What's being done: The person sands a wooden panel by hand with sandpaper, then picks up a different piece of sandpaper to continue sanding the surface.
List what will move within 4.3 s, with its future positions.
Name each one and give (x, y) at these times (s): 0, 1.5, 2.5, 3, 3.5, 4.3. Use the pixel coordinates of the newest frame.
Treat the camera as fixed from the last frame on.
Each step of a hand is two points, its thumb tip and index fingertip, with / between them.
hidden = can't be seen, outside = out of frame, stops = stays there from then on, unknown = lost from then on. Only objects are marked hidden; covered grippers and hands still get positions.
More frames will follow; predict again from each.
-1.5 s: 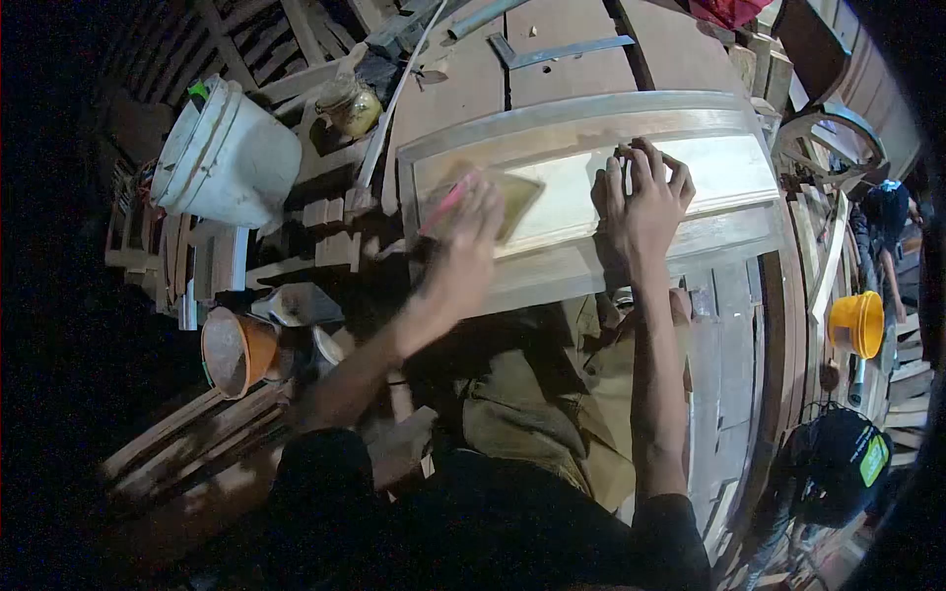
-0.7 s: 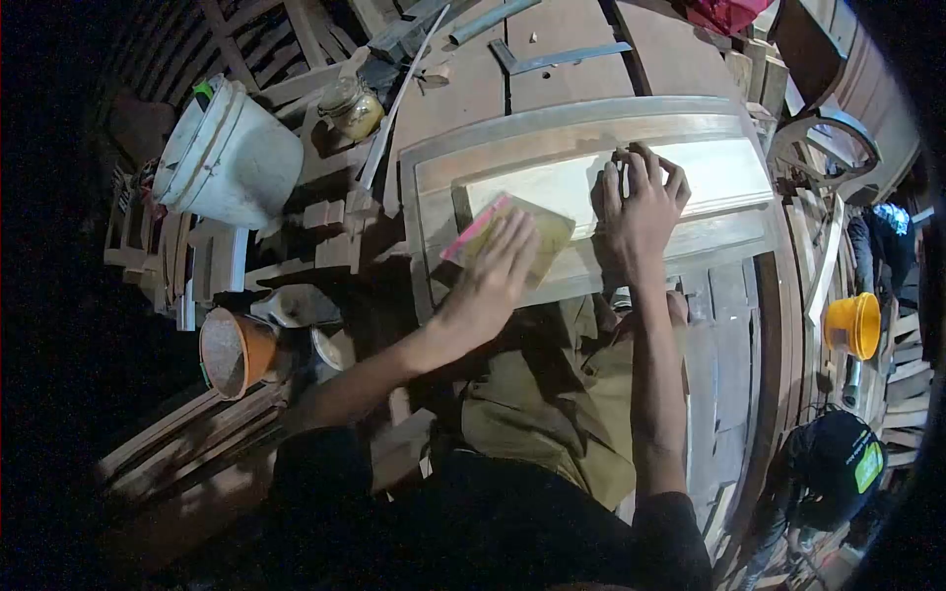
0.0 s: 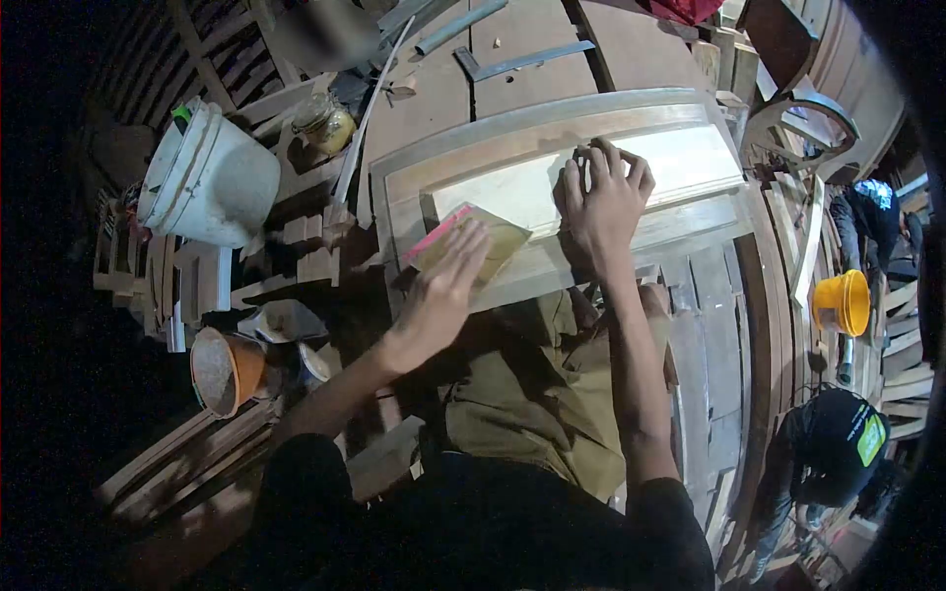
folded sandpaper with pink edge: (467, 245) (450, 217) (439, 214) stops
left hand: (455, 278)/(480, 234) (468, 249)/(465, 208) (450, 240)/(455, 211) (462, 248)/(464, 209) (464, 250)/(465, 209) (451, 241)/(458, 210)

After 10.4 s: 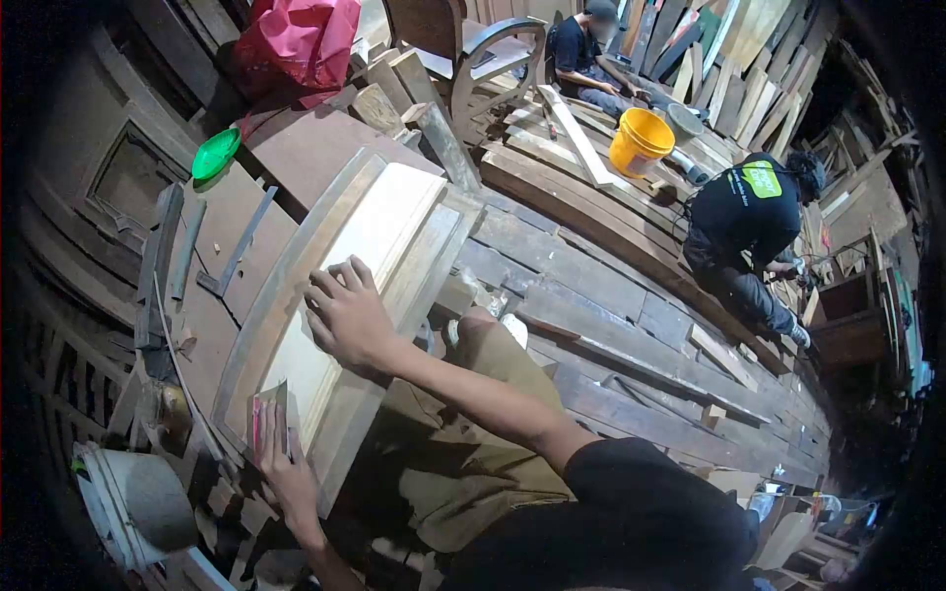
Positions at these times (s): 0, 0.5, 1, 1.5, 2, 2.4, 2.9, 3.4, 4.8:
folded sandpaper with pink edge: (268, 420) (269, 420) (273, 421) (273, 422) (268, 421) (270, 421) (272, 424) (263, 427) (279, 435)

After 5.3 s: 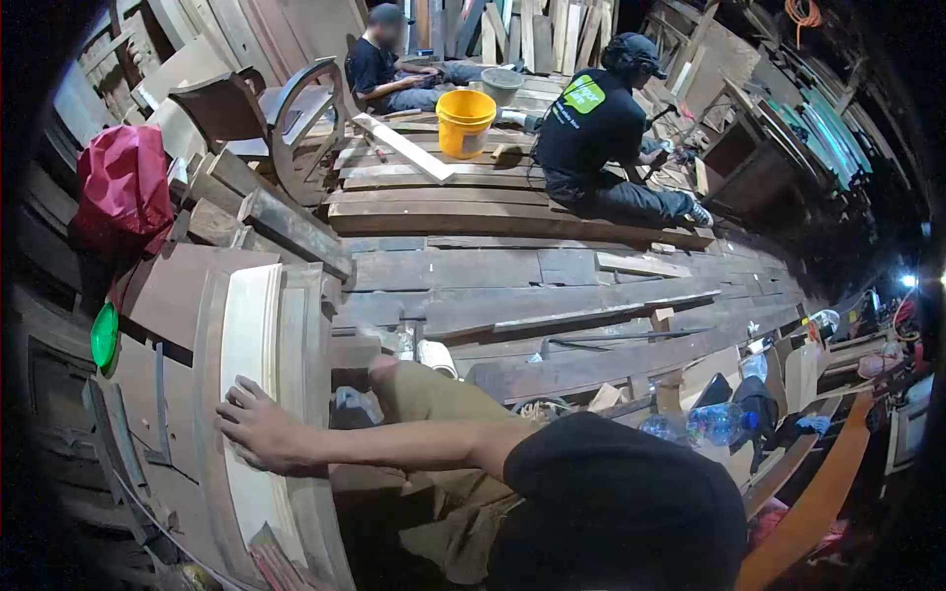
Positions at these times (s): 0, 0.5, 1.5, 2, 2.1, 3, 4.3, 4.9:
left hand: (292, 546)/(260, 532) (291, 538)/(259, 523) (285, 534)/(253, 518) (286, 536)/(254, 520) (286, 537)/(254, 521) (284, 542)/(252, 526) (303, 560)/(270, 550) (302, 556)/(269, 545)

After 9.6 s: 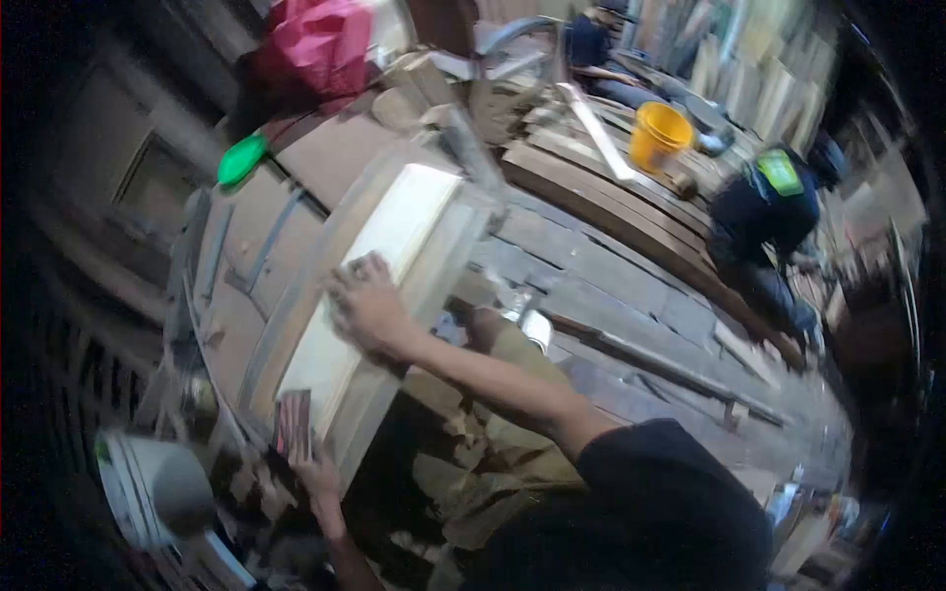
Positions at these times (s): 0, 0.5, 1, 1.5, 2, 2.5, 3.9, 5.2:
folded sandpaper with pink edge: (294, 424) (300, 417) (287, 406) (281, 397) (282, 391) (276, 397) (280, 392) (314, 383)
left hand: (314, 433)/(304, 417) (321, 432)/(302, 401) (308, 420)/(292, 384) (297, 415)/(285, 378) (301, 407)/(288, 377) (295, 414)/(279, 380) (303, 410)/(292, 378) (325, 397)/(319, 362)

